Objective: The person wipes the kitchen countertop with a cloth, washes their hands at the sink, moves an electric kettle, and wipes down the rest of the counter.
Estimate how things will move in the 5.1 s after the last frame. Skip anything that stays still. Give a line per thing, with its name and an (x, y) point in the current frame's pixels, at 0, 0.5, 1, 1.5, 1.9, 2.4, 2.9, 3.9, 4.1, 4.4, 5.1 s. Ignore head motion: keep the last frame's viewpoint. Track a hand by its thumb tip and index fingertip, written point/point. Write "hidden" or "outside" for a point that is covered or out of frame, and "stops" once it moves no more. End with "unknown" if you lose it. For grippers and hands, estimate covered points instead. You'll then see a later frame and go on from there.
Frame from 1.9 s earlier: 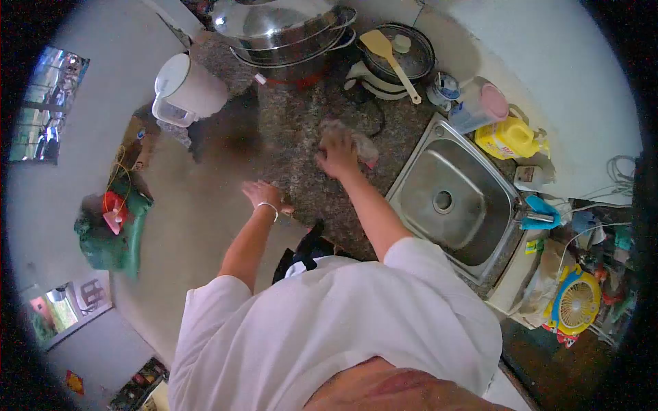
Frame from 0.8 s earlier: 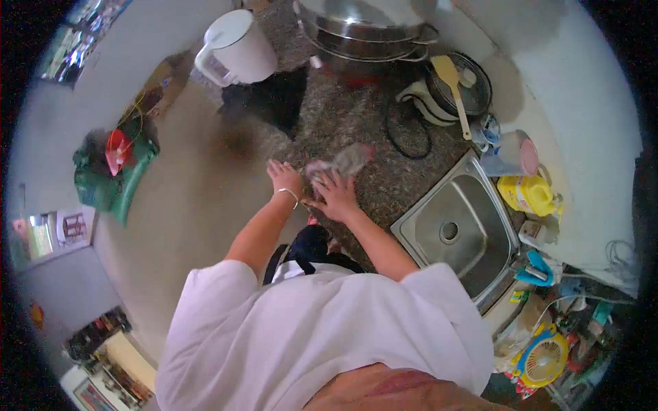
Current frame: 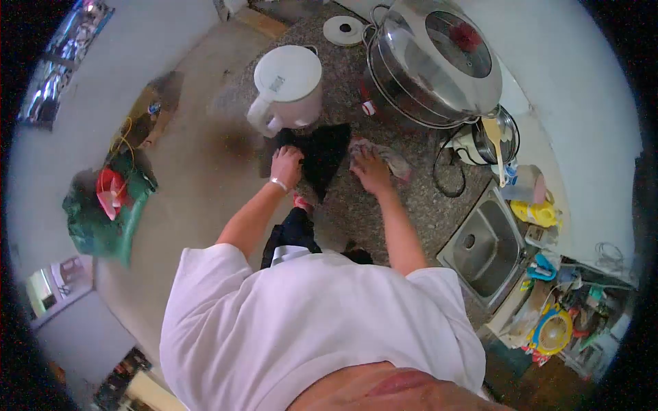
pink and grey wiping cloth: (383, 160) (360, 174) (340, 92) (373, 51) (295, 41) (347, 22) (282, 79) (363, 170) (348, 105) (269, 85) (363, 200)
white electric kettle: (289, 88) (288, 84) (254, 94) (234, 69) (221, 58) (219, 59) (216, 45) (327, 18) (325, 18) (319, 24) (319, 24)
black cloth: (318, 154) (276, 155) (230, 129) (205, 90) (199, 79) (199, 81) (196, 75) (301, 49) (289, 50) (216, 82) (247, 56)
round white kettle base: (343, 30) (343, 30) (343, 30) (343, 30) (343, 30) (368, 35) (369, 42) stops
left hand: (298, 166)/(300, 157) (270, 127)/(259, 120) (219, 109)/(216, 105) (197, 75)/(198, 68) (191, 69)/(190, 65) (187, 74)/(189, 69) (184, 63)/(187, 57) (297, 32)/(293, 27) (285, 28)/(278, 22) (201, 63)/(205, 67) (228, 53)/(232, 49)
right hand: (355, 171)/(357, 155) (339, 194)/(335, 176) (315, 101)/(321, 87) (351, 59)/(361, 51) (275, 44)/(283, 36) (323, 19)/(338, 15) (256, 99)/(258, 87) (326, 162)/(348, 149) (310, 100)/(329, 88) (234, 111)/(238, 98) (330, 211)/(341, 193)

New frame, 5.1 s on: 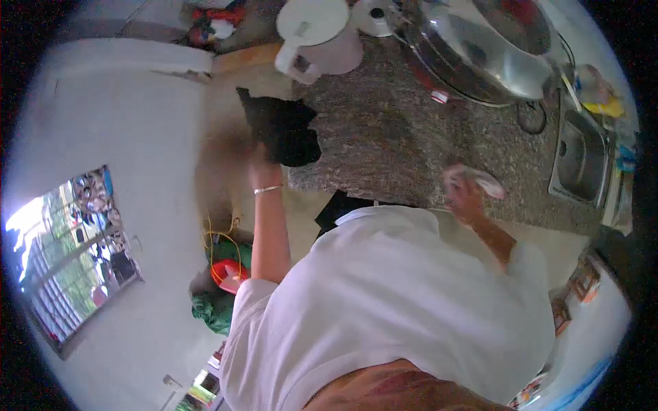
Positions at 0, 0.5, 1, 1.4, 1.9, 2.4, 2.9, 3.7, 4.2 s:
pink and grey wiping cloth: (473, 181) (434, 129) (467, 175) (470, 208) (562, 230) (594, 231) (584, 228) (545, 197) (569, 212)
black cloth: (282, 127) (327, 128) (333, 133) stops
left hand: (261, 141)/(260, 132) (338, 143)/(322, 118) (358, 154)/(346, 126) (428, 204)/(432, 177) (469, 207)/(463, 175) (481, 201)/(466, 171) (539, 207)/(538, 187) (550, 221)/(542, 209) (571, 233)/(567, 215)
right hand: (450, 205)/(451, 185) (415, 156)/(418, 144) (416, 187)/(439, 169) (437, 235)/(454, 211) (545, 232)/(557, 226) (588, 222)/(593, 223) (572, 236)/(580, 225) (535, 222)/(528, 209) (558, 240)/(557, 223)

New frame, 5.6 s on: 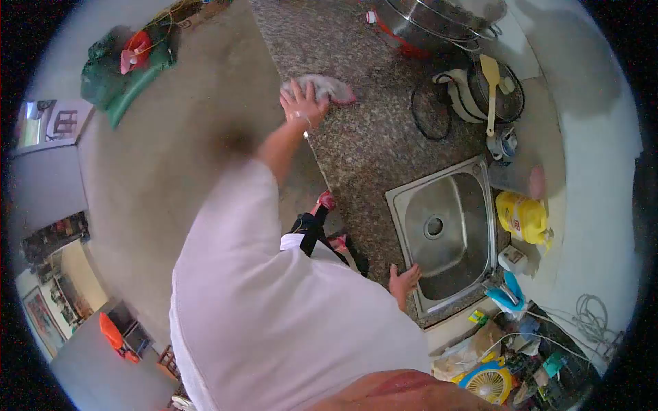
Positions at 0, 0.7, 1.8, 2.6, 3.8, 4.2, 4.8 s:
pink and grey wiping cloth: (320, 89) (365, 210) (366, 184) (403, 292) (489, 284) (432, 316) (390, 253)
left hand: (326, 99)/(307, 81) (363, 229)/(367, 206) (357, 204)/(359, 181) (382, 283)/(397, 286) (398, 263)/(415, 246) (400, 268)/(418, 250) (352, 234)/(356, 190)
right hand: (391, 267)/(417, 265) (389, 270)/(416, 263) (393, 275)/(419, 268) (395, 297)/(414, 293) (485, 287)/(491, 286) (422, 315)/(435, 316) (381, 256)/(393, 254)

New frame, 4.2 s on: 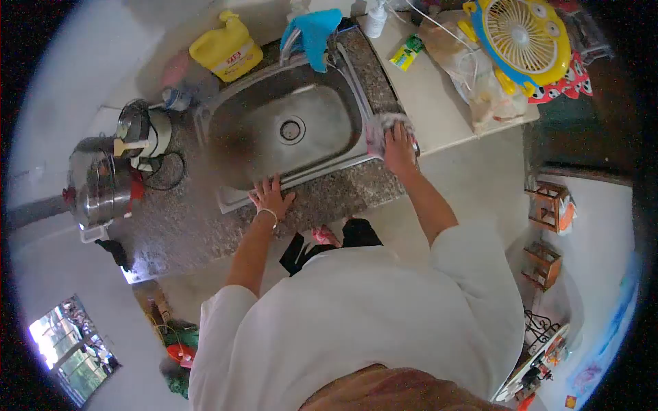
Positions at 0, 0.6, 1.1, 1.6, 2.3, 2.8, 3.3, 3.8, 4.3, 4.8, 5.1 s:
pink and grey wiping cloth: (389, 132) (281, 200) (398, 176) (376, 100) (307, 200) (207, 172) (214, 186) (219, 213) (147, 237) (196, 236) (148, 252)
left hand: (293, 195)/(275, 175) (259, 243)/(225, 236) (262, 232)/(223, 236) (262, 234)/(221, 235) (262, 234)/(223, 236) (261, 236)/(221, 237) (259, 235)/(221, 237) (233, 223)/(213, 219) (143, 235)/(139, 235) (203, 252)/(187, 239) (145, 254)/(137, 254)
right hand: (385, 147)/(389, 127) (281, 216)/(280, 202) (393, 193)/(398, 176) (372, 110)/(377, 96) (310, 220)/(302, 207) (199, 181)/(192, 172) (210, 202)/(202, 194) (263, 210)/(254, 185) (264, 215)/(254, 185) (263, 215)/(253, 185) (268, 214)/(258, 183)

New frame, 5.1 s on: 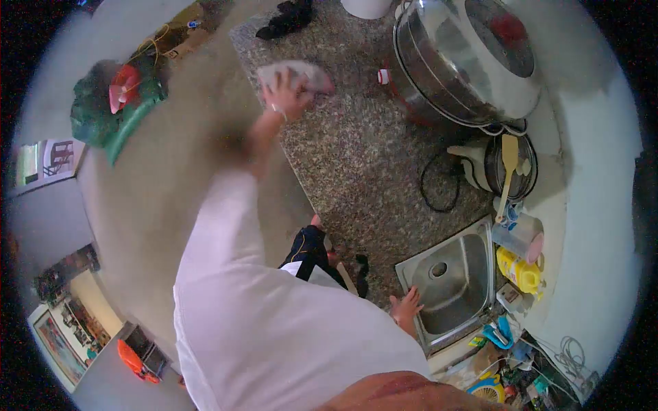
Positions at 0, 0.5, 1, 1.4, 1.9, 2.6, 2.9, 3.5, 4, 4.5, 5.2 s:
pink and grey wiping cloth: (295, 77) (341, 198) (352, 123) (383, 210) (379, 278) (374, 228) (375, 242) (387, 214) hidden hidden hidden
left hand: (308, 97)/(304, 76) (344, 239)/(354, 212) (373, 162)/(372, 137) (397, 254)/(401, 233) (383, 322)/(393, 305) (385, 278)/(386, 254) (358, 287)/(358, 267) (223, 315)/(224, 312) (150, 250)/(153, 248) (133, 268)/(138, 271) (74, 226)/(77, 226)
right hand: (390, 299)/(416, 287) (392, 298)/(416, 285) (391, 298)/(416, 286) (394, 298)/(417, 287) (398, 295)/(414, 283) (395, 293)/(416, 282) (373, 298)/(390, 283) (350, 211)/(366, 206) (187, 143)/(196, 134) (76, 211)/(77, 208) (74, 168)/(75, 166)

